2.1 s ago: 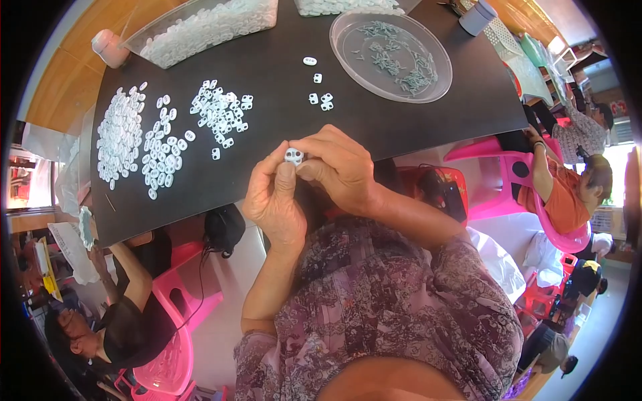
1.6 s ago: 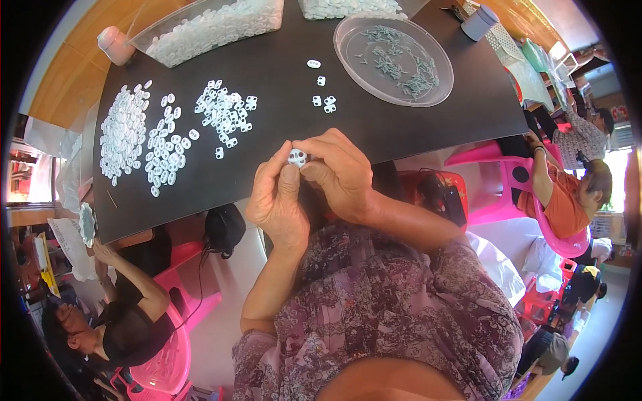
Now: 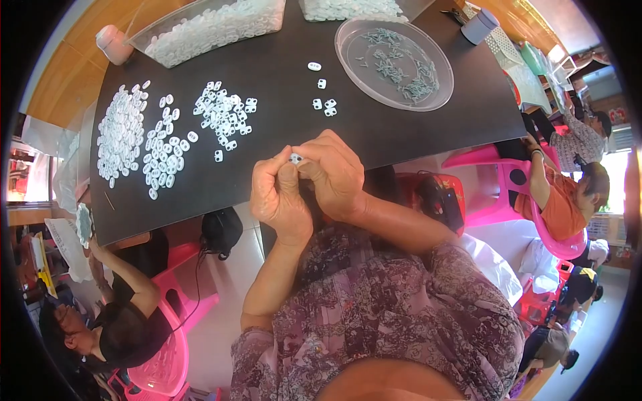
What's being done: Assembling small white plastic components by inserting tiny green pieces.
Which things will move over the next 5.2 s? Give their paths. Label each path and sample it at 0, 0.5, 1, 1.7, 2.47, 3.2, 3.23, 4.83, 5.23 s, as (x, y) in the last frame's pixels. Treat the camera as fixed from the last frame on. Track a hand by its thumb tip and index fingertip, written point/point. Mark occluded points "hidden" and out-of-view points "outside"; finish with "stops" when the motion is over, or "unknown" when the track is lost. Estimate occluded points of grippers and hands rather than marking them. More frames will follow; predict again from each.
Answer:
assembled white plastic component: (296, 158) (341, 42) outside hidden hidden hidden hidden hidden hidden
white rectangular two-hole piece: (322, 84) (322, 84) (322, 84) (322, 84) (304, 113) (287, 141) (287, 142) hidden hidden
left hand: (294, 164)/(288, 151) (278, 116)/(275, 103) (397, 117)/(397, 121) outside (370, 208)/(372, 202) (280, 145)/(279, 143) (281, 145)/(281, 143) unknown
right hand: (302, 161)/(301, 148) (353, 46)/(348, 35) outside (332, 69)/(328, 64) (328, 82)/(324, 79) (294, 138)/(293, 129) (294, 139)/(293, 130) (365, 57)/(368, 61) (364, 61)/(363, 61)

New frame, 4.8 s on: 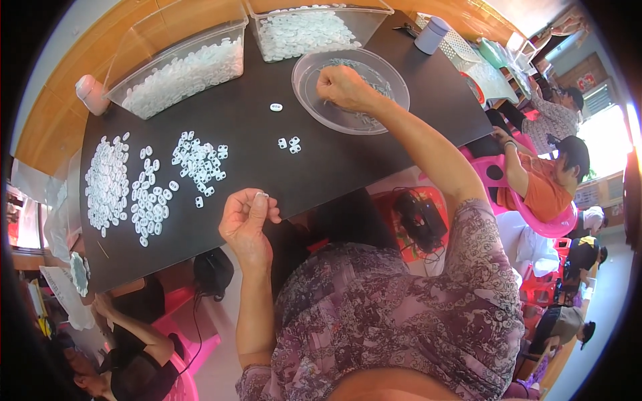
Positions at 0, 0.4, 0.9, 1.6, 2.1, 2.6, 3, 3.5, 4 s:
tiny green pin: hidden hidden hidden hidden hidden (309, 122) (270, 193) (270, 198) (266, 196)
right hand: (323, 89)/(326, 92) (322, 93)/(322, 93) (327, 95)/(322, 93) (330, 101)/(327, 99) (326, 103)/(329, 103) (318, 121)/(315, 117) (280, 192)/(274, 187) (277, 197)/(274, 189) (271, 197)/(270, 190)

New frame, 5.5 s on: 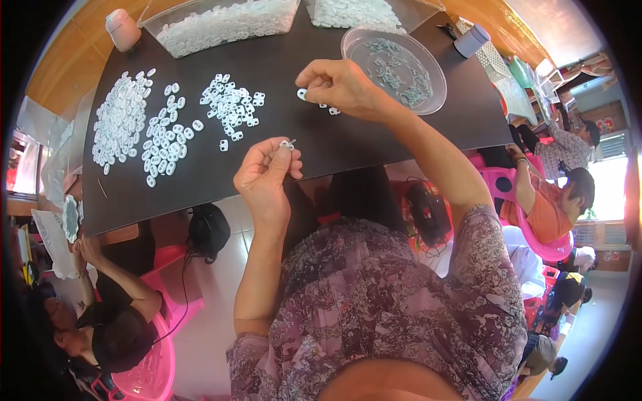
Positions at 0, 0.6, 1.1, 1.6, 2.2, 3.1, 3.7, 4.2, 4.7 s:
white rectangular two-hole piece: (286, 145) (287, 143) (290, 147) (295, 152) (295, 154) (298, 159) (301, 157) (301, 162) (299, 164)
white oval plastic piece: (303, 94) (301, 134) (312, 132) (304, 135) (300, 141) (298, 152) (299, 151) (301, 155) (299, 156)
left hand: (284, 146)/(285, 140) (285, 143)/(288, 140) (288, 147)/(288, 141) (295, 152)/(293, 144) (295, 154)/(294, 147) (296, 157)/(293, 140) (295, 157)/(292, 141) (294, 161)/(292, 144) (291, 162)/(292, 149)
right hand: (308, 96)/(306, 87) (309, 133)/(305, 127) (319, 135)/(316, 127) (315, 133)/(312, 132) (310, 142)/(310, 139) (307, 154)/(306, 147) (311, 161)/(309, 143) (314, 164)/(311, 149) (309, 168)/(308, 150)

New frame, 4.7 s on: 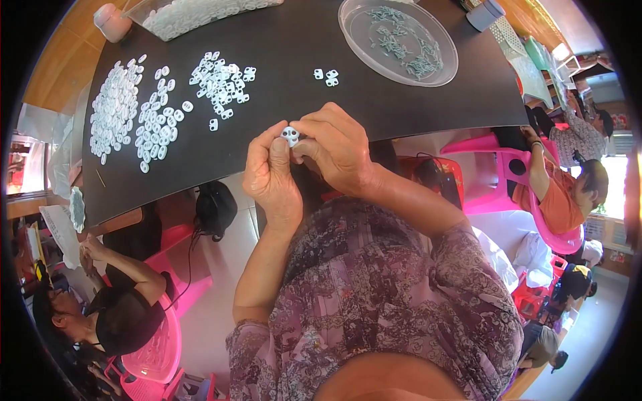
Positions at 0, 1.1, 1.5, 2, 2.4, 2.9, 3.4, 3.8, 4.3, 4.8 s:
white oval plastic piece: (290, 133) (287, 138) (290, 138) (292, 142) (294, 137) (324, 6) outside hidden hidden hidden
pile of white rectangular pieces: (221, 82) (221, 82) (221, 82) (221, 82) (221, 82) (221, 82) (221, 82) (221, 82) (223, 72) (247, 81)
left hand: (281, 139)/(283, 126) (278, 147)/(279, 130) (279, 146)/(279, 128) (281, 151)/(285, 138) (283, 142)/(286, 128) (342, 106)/(333, 73) (322, 104)/(292, 74) (283, 93)/(249, 61) (258, 75)/(214, 59) (252, 58)/(217, 44)
right hand: (302, 146)/(299, 126) (294, 149)/(294, 132) (291, 149)/(294, 128) (293, 148)/(297, 132) (299, 140)/(301, 130) outside outside outside outside outside

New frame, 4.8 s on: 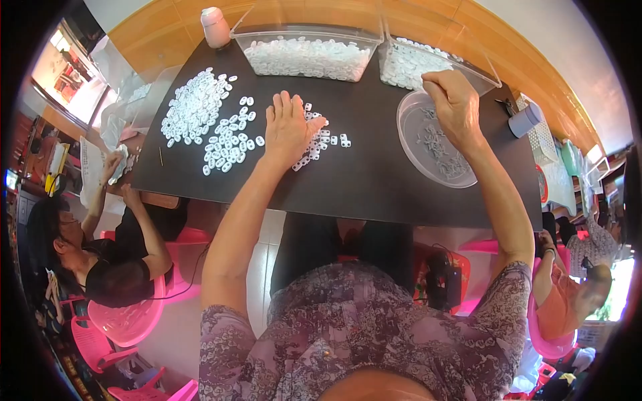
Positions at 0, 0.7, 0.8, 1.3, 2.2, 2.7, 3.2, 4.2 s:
pile of white rectangular pieces: (313, 138) (321, 131) (325, 132) (330, 132) (334, 135) stops
white oval plastic piece: (260, 141) (260, 141) (260, 141) (260, 141) (260, 141) (268, 143) (276, 144) (323, 177)
left hand: (323, 121)/(299, 98) (328, 147)/(302, 120) (337, 149)/(312, 120) (333, 134)/(308, 109) (301, 164)/(303, 142) (280, 148)/(288, 132) (269, 142)/(273, 138) (321, 181)/(320, 167)
right hand: (429, 83)/(428, 77) (436, 132)/(434, 127) (438, 140)/(435, 134) (444, 166)/(442, 162) (403, 187)/(403, 181) (392, 197)/(390, 191) (374, 192)/(372, 186) (333, 174)/(328, 177)

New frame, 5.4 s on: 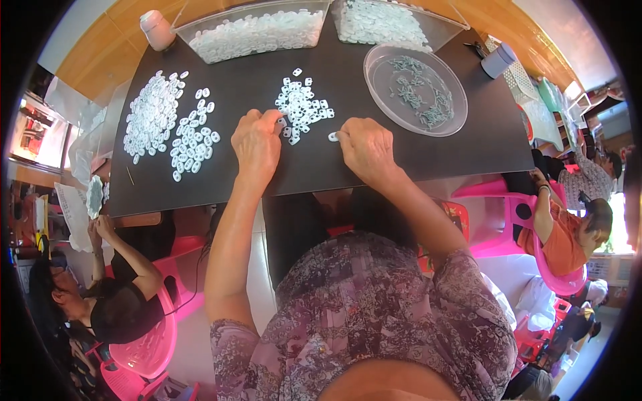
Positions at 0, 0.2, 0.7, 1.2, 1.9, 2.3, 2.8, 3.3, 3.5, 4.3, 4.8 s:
white rectangular two-hole piece: hidden hidden (278, 122) (270, 129) (299, 157) (304, 156) (304, 160) (314, 156) (319, 161) (315, 168) (308, 171)
tiny green pin: hidden hidden hidden hidden hidden hidden hidden (355, 125) (328, 159) (320, 167) (314, 170)
left hand: (271, 125)/(275, 115) (274, 127)/(275, 119) (272, 127)/(270, 120) (267, 129)/(262, 129) (297, 155)/(296, 153) (304, 155)/(304, 154) (303, 159)/(302, 158) (314, 156)/(315, 151) (320, 161)/(321, 158) (315, 169)/(318, 168) (310, 171)/(312, 168)
right hand: (341, 133)/(347, 136) (339, 136)/(347, 138) (405, 100)/(403, 96) (394, 93)/(391, 89) (384, 85)/(393, 87) (387, 87)/(396, 87) (391, 83)/(394, 82) (367, 125)/(362, 119) (337, 158)/(335, 148) (326, 170)/(326, 161) (320, 170)/(319, 166)

